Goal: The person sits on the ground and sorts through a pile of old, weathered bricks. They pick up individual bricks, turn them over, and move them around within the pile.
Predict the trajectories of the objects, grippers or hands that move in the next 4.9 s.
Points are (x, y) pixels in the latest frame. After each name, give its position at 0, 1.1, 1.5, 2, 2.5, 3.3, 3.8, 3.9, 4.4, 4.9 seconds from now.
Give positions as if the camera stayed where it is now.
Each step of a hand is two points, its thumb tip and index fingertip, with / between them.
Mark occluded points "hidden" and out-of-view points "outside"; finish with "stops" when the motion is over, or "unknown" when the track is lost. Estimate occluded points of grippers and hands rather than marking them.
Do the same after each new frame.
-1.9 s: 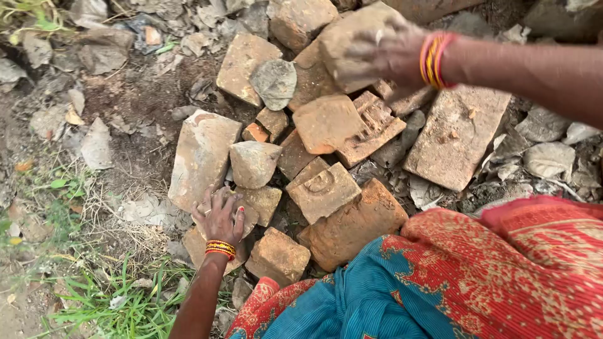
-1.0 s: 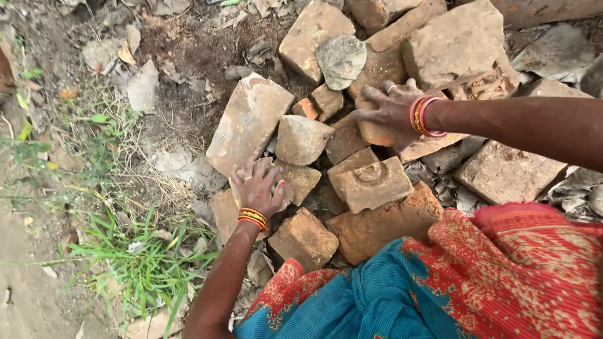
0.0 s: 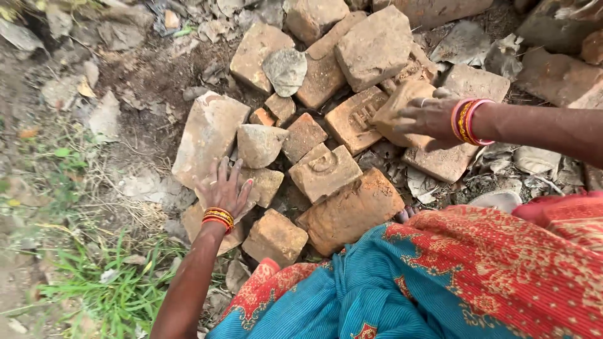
orange-edged half brick: (407, 113) (442, 81) (442, 81) (442, 81) (442, 81) (442, 81) (442, 81) (442, 81) (442, 81) (415, 93)
half brick with round stamp: (328, 173) (346, 146) (391, 133) (401, 128) (401, 128) (401, 128) (401, 128) (401, 128) (379, 142) (332, 103)
whitish brick chunk: (260, 145) (260, 145) (260, 145) (261, 123) (260, 134) (257, 95) (271, 95) stops
left hand: (250, 182)/(239, 162) (337, 179)/(313, 140) (367, 177)/(346, 129) (283, 145)/(235, 119) (273, 154)/(232, 120) (274, 120)/(223, 95) (352, 152)/(328, 115) (383, 160)/(354, 113) (364, 173)/(346, 135) (324, 136)/(285, 97)
right hand: (427, 153)/(392, 128) (425, 107)/(430, 84) (426, 106)/(433, 82) (430, 107)/(434, 82) (437, 97)/(444, 82) (435, 97)/(440, 82) (435, 97)/(442, 81) (436, 97)/(442, 82) (437, 96)/(441, 75) (393, 146)/(374, 88)

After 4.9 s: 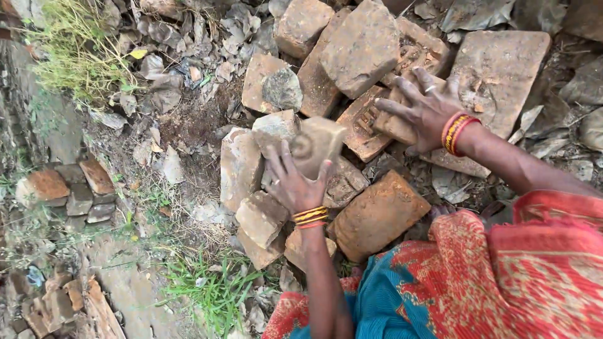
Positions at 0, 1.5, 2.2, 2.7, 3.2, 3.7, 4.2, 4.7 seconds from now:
orange-edged half brick: (407, 111) (379, 166) (389, 164) (389, 164) (389, 164) (389, 164) (389, 164) (386, 155)
half brick with round stamp: (316, 146) (321, 122) stops
pale tan half brick: (261, 218) (260, 216) (263, 220) (267, 179) (274, 175) stops
orange-brown half brick: (306, 249) (306, 249) (306, 249) (306, 249) (313, 253) (320, 252) (314, 253) (314, 209)
left hand: (332, 165)/(281, 142) (285, 224)/(253, 221) (273, 216)/(234, 227) (268, 187)/(226, 199) (324, 250)/(293, 219) (344, 260)/(298, 222) (326, 249)/(285, 232) (350, 221)/(296, 183)
right hand: (413, 157)/(375, 102) (377, 189)/(363, 156) (385, 190)/(369, 157) (385, 188)/(370, 157) (386, 186)/(370, 153) (392, 183)/(377, 151) (395, 183)/(379, 153) (416, 186)/(363, 154)

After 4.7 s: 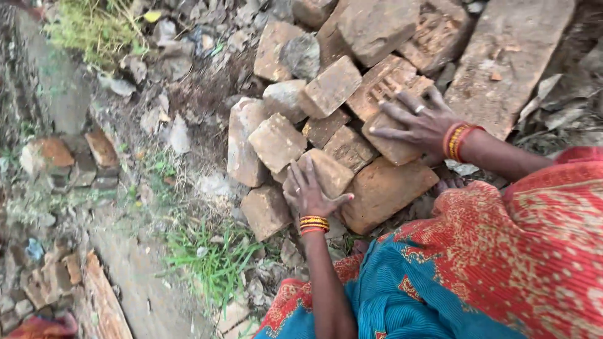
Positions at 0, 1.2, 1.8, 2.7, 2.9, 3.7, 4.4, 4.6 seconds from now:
large grey-brown broken brick: (379, 26) (379, 26) (379, 26) (373, 41) (411, 51) (417, 67) stops
orange-edged half brick: (396, 133) (369, 142) (366, 147) stops
half brick with round stamp: (331, 87) (331, 87) (331, 87) (331, 87) (331, 87) (323, 112) (348, 46) (362, 26)
orange-brown half brick: (322, 177) (326, 185) (317, 195) (324, 195) stops
left hand: (355, 196)/(305, 155) (315, 172)/(299, 161) (317, 173)/(309, 167) (319, 176)/(305, 168) stops
right hand: (423, 163)/(373, 129) (407, 165)/(375, 147) (378, 52)/(306, 30) (404, 72)/(340, 43) (450, 87)/(372, 61) (344, 131)/(296, 97) (350, 89)/(318, 44) (368, 81)/(362, 55)

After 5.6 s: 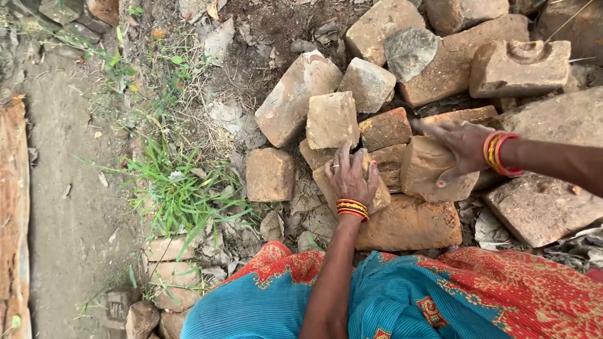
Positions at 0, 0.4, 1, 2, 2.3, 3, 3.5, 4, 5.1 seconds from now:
orange-edged half brick: (438, 169) (437, 172) (449, 131) (446, 116) (447, 115) (436, 79) (455, 58) stops
pale tan half brick: (333, 120) (333, 120) (333, 120) (333, 120) (333, 120) (333, 120) (333, 120) (333, 120) (350, 118)
orange-brown half brick: (351, 185) (351, 185) (351, 185) (351, 185) (351, 185) (351, 185) (356, 188) (367, 189) (442, 130)
left hand: (372, 167)/(362, 151) (372, 168)/(362, 151) (372, 167)/(361, 152) (375, 169)/(364, 154) (374, 170)/(365, 154) (370, 165)/(362, 151) (328, 178)/(312, 173) (342, 178)/(333, 171) (336, 138)/(315, 136)
right hand: (440, 187)/(413, 120) (438, 192)/(422, 133) (459, 136)/(475, 77) (453, 149)/(416, 106) (457, 160)/(410, 110) (444, 116)/(414, 80) (388, 216)/(354, 167) (376, 199)/(374, 152) (363, 133)/(353, 89)

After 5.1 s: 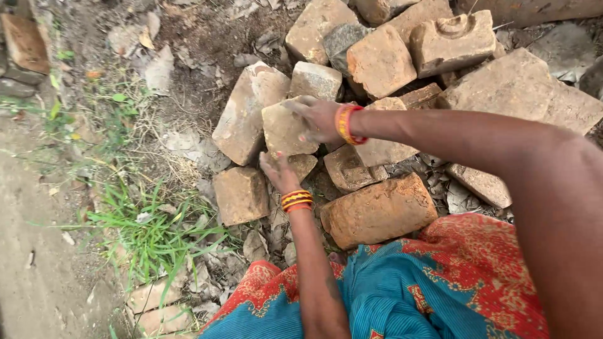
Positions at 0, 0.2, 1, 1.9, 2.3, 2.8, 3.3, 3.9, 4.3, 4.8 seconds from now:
large grey-brown broken brick: (499, 92) (499, 92) (499, 92) (499, 92) (499, 92) (499, 92) (499, 92) (499, 92) (517, 96) (503, 121)
whitish brick chunk: (316, 83) (316, 83) (316, 83) (298, 75) (294, 79) (290, 69) (302, 88) (313, 90) stops
pale tan half brick: (289, 127) (290, 126) (305, 130) (301, 131) (298, 132) (300, 134) (301, 140) (304, 149) stops
left hand: (281, 150)/(262, 151) (274, 142)/(262, 141) (303, 143)/(278, 141) (300, 128)/(280, 120) (299, 131)/(278, 119) (302, 134)/(280, 121) (302, 138)/(281, 126) (388, 159)/(352, 120) (408, 163)/(380, 115) (406, 161)/(380, 116)
right hand: (303, 141)/(282, 100) (293, 123)/(283, 86) (322, 118)/(304, 106) (296, 82)/(293, 49) (293, 91)/(301, 62) (283, 78)/(285, 34) (333, 108)/(320, 93) (460, 138)/(414, 89) (485, 159)/(423, 111) (491, 156)/(429, 144)

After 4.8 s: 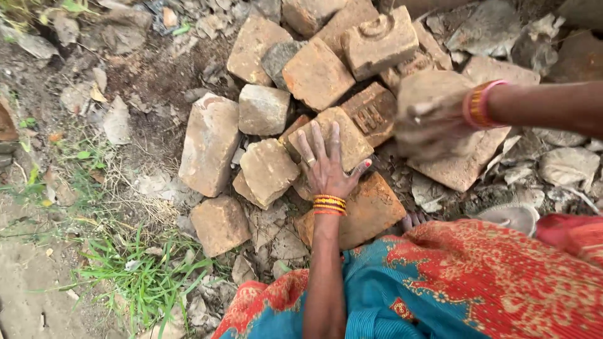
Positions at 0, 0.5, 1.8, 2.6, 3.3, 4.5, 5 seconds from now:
large grey-brown broken brick: (435, 113) (433, 115) (399, 116) stops
pale tan half brick: (269, 170) (269, 170) (269, 170) (269, 170) (276, 167) (291, 153) (292, 154)
orange-brown half brick: (331, 141) (328, 143) (330, 145) (341, 149) (364, 171) stops
left hand: (372, 161)/(334, 122) (365, 155)/(332, 123) (369, 159)/(333, 119) (358, 183)/(346, 121) (298, 202)/(263, 146) (287, 175)/(259, 130) (267, 222)/(247, 174)
right hand: (455, 136)/(392, 137) (434, 114)/(442, 50) (396, 164)/(388, 96) (388, 148)/(394, 98) (399, 135)/(398, 101) (403, 138)/(402, 106) (405, 136)/(404, 106)

